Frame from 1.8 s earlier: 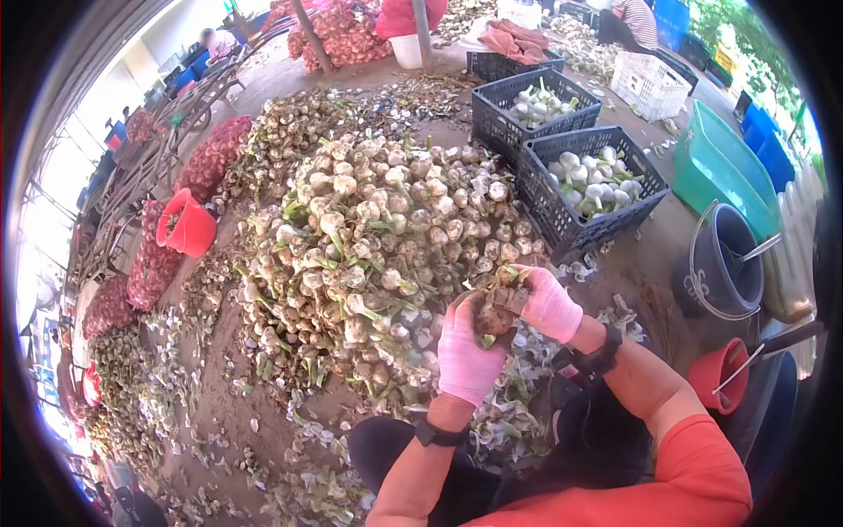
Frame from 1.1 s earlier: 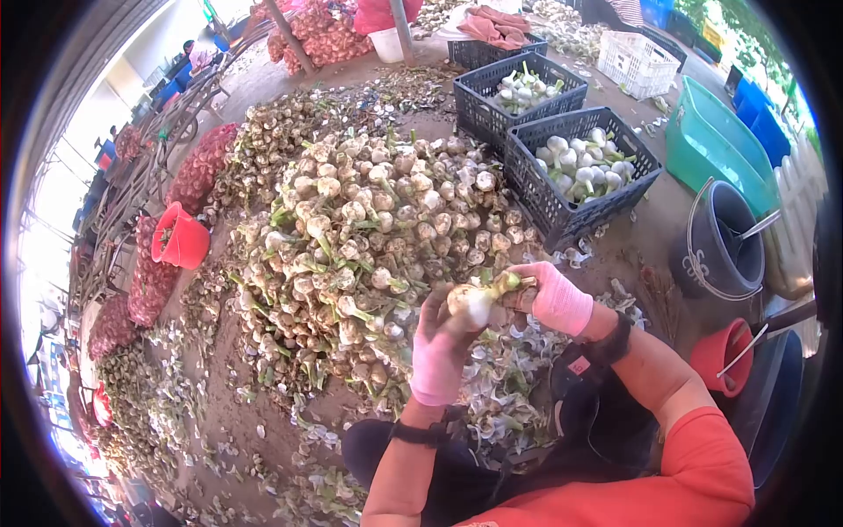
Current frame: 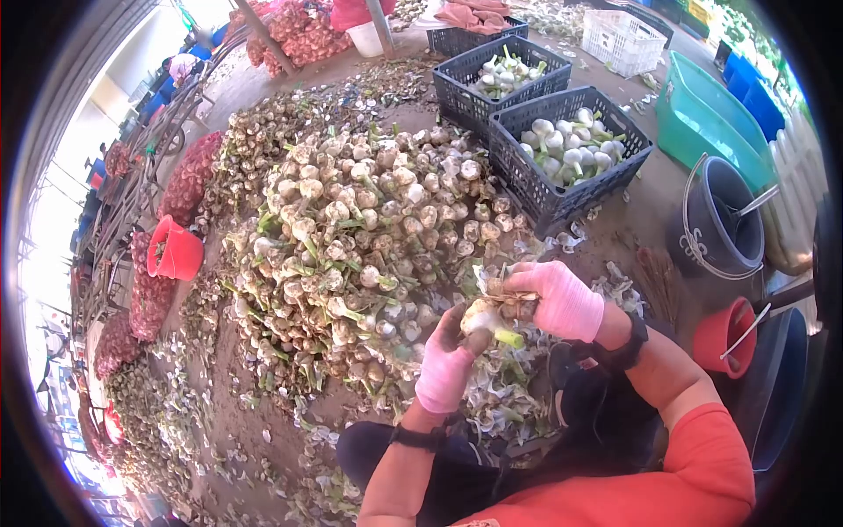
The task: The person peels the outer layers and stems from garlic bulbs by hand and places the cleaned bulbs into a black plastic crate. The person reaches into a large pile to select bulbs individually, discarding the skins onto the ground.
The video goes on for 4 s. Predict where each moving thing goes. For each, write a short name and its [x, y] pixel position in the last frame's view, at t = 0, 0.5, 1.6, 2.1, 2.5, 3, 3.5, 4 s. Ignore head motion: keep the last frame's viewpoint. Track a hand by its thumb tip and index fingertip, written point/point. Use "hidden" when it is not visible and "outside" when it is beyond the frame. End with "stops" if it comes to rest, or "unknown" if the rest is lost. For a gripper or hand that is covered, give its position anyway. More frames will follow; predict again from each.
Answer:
garlic bulb with green stem: [483, 320] [497, 334] [518, 231] hidden hidden hidden hidden hidden
garlic bulb with long green stem: hidden hidden hidden [393, 281] [403, 282] [458, 305] [469, 300] [460, 301]
left hand: [486, 333]/[474, 302] [472, 331]/[498, 314] [489, 319]/[467, 302] [482, 330]/[461, 296] [429, 323]/[393, 283] [477, 320]/[438, 285] [492, 316]/[460, 280] [467, 314]/[457, 284]
right hand: [511, 316]/[498, 293] [523, 312]/[507, 289] [527, 231]/[513, 221] [397, 290]/[392, 267] [406, 278]/[402, 268] [454, 282]/[458, 277] [488, 287]/[487, 279] [496, 296]/[488, 281]

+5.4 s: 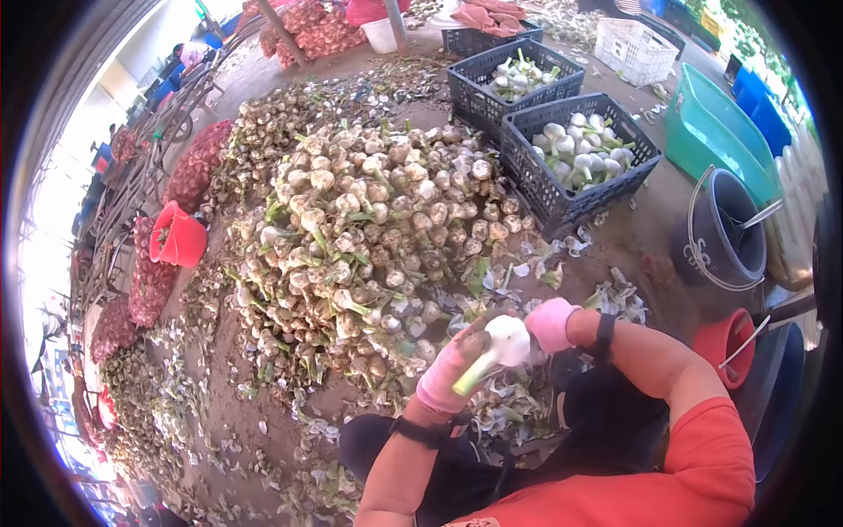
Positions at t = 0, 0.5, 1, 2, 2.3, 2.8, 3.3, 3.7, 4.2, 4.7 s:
garlic bulb with long green stem: [506, 341] [501, 308] hidden hidden hidden hidden hidden hidden hidden hidden
garlic bulb with thin green stem: hidden hidden [416, 234] [457, 299] [475, 299] [473, 299] [487, 308] [493, 309] [497, 309] [499, 328]
left hand: [482, 337]/[507, 315] [494, 313]/[473, 301] [483, 312]/[464, 289] [475, 311]/[442, 282] [492, 313]/[463, 281] [455, 293]/[470, 277] [503, 324]/[484, 290] [503, 325]/[483, 288] [488, 308]/[492, 289] [509, 344]/[481, 279]
right hand: [539, 341]/[535, 331] [498, 321]/[487, 289] [422, 243]/[422, 237] [453, 287]/[450, 276] [478, 282]/[475, 270] [491, 290]/[485, 279] [512, 257]/[511, 250] [531, 302]/[507, 283] [520, 306]/[515, 293] [541, 317]/[531, 315]

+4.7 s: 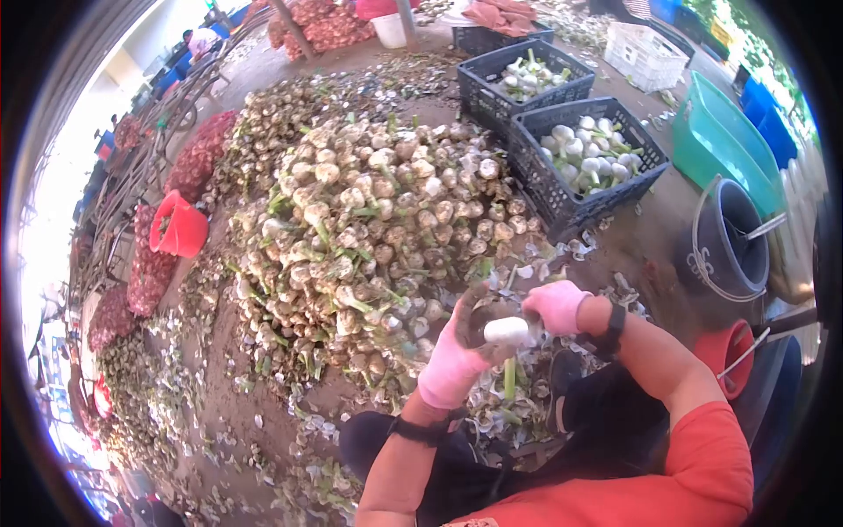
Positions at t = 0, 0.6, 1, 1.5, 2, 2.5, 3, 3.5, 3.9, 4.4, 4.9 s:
garlic bulb with thin green stem: [506, 332] [516, 225] hidden hidden hidden hidden hidden hidden hidden hidden hidden
garlic bulb with green stem: hidden hidden hidden hidden [412, 270] [435, 283] [478, 306] [486, 306] [476, 306] [466, 308] [488, 304]
left hand: [516, 349]/[488, 281] [501, 335]/[470, 290] [500, 340]/[475, 293] [495, 329]/[472, 285] [497, 335]/[478, 286] [438, 327]/[418, 280] [497, 319]/[470, 278] [506, 322]/[485, 282] [500, 322]/[473, 288] [428, 294]/[470, 284] [491, 313]/[487, 285]
right hand: [546, 321]/[535, 318] [527, 213]/[516, 218] [433, 274]/[432, 257] [429, 276]/[434, 263] [416, 282]/[419, 273] [450, 287]/[446, 284] [484, 288]/[485, 281] [503, 297]/[497, 288] [489, 289]/[487, 282] [492, 305]/[480, 294] [522, 299]/[507, 282]

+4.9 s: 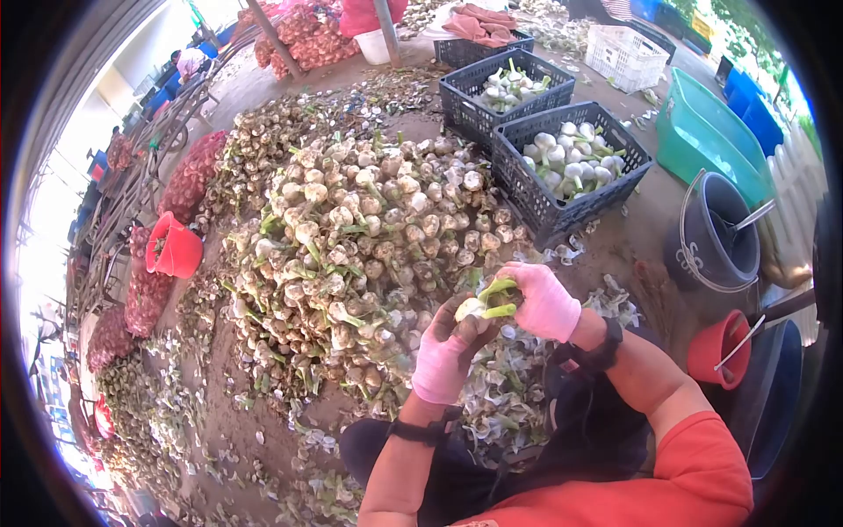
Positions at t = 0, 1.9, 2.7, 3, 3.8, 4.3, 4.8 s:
garlic bulb with green stem: [472, 312] [521, 178] hidden hidden hidden hidden hidden
round garlic bulb with short stem: hidden hidden [425, 290] [426, 284] [471, 315] stops
left hand: [473, 321]/[470, 295] [489, 356]/[468, 316] [472, 350]/[455, 308] [431, 319]/[394, 283] [489, 334]/[455, 293] [489, 338]/[458, 298] [490, 333]/[455, 301]
right hand: [504, 306]/[489, 291] [522, 208]/[511, 202] [427, 293]/[425, 279] [425, 296]/[416, 276] [468, 321]/[478, 291] [484, 323]/[482, 297] [489, 317]/[482, 304]

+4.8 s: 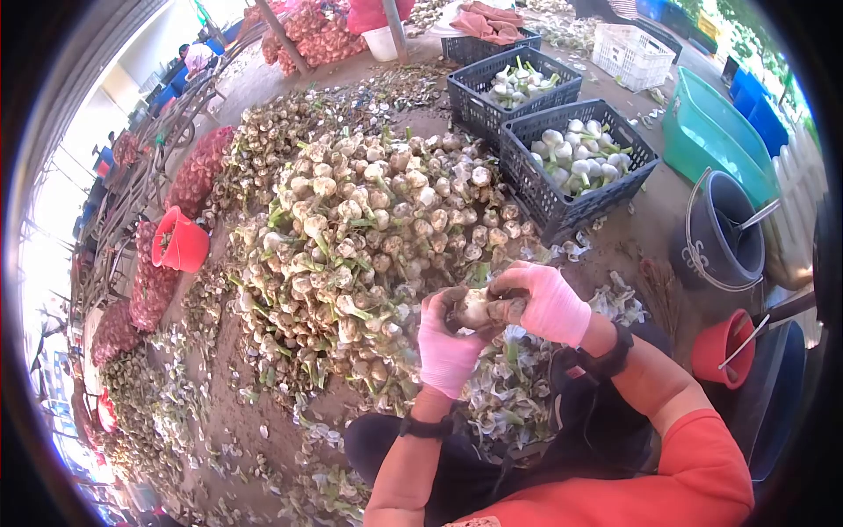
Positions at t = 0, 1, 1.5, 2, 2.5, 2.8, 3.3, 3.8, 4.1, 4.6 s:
round garlic bulb with short stem: [476, 308] [470, 304] [488, 315] [484, 319] [493, 329] [492, 323] [498, 322] [532, 168] hidden hidden
left hand: [498, 324]/[464, 293] [486, 322]/[462, 283] [494, 334]/[478, 286] [485, 342]/[478, 287] [512, 346]/[486, 285] [497, 343]/[487, 304] [506, 347]/[486, 298] [491, 338]/[481, 307] [516, 357]/[515, 322] [498, 350]/[493, 313]
right hand: [498, 307]/[491, 295] [497, 306]/[489, 290] [508, 300]/[506, 287] [509, 318]/[496, 301] [518, 317]/[513, 305] [524, 315]/[517, 303] [529, 319]/[502, 292] [544, 186]/[528, 180] [471, 226]/[470, 230] [458, 308]/[451, 295]

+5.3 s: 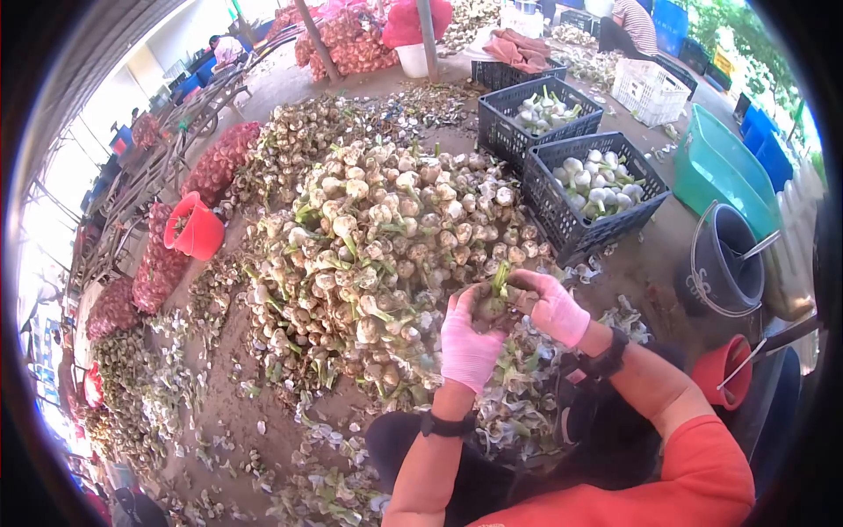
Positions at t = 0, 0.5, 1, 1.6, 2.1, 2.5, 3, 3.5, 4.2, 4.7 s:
small garlic bulb with leafy stem: [493, 306] [513, 309] [515, 301] [498, 303] [504, 308] [511, 308] [512, 313] [512, 318] [504, 323] [559, 159]
left hand: [509, 325]/[488, 286] [531, 321]/[508, 288] [499, 297]/[503, 282] [511, 316]/[494, 289] [517, 321]/[500, 293] [523, 319]/[507, 292] [524, 328]/[504, 297] [512, 319]/[510, 302] [511, 321]/[497, 309] [521, 361]/[512, 335]
right hand: [509, 292]/[500, 282] [521, 297]/[521, 287] [532, 293]/[519, 284] [521, 296]/[511, 287] [543, 301]/[520, 276] [530, 291]/[526, 286] [543, 312]/[526, 297] [534, 314]/[532, 304] [534, 339]/[514, 289] [547, 214]/[541, 203]

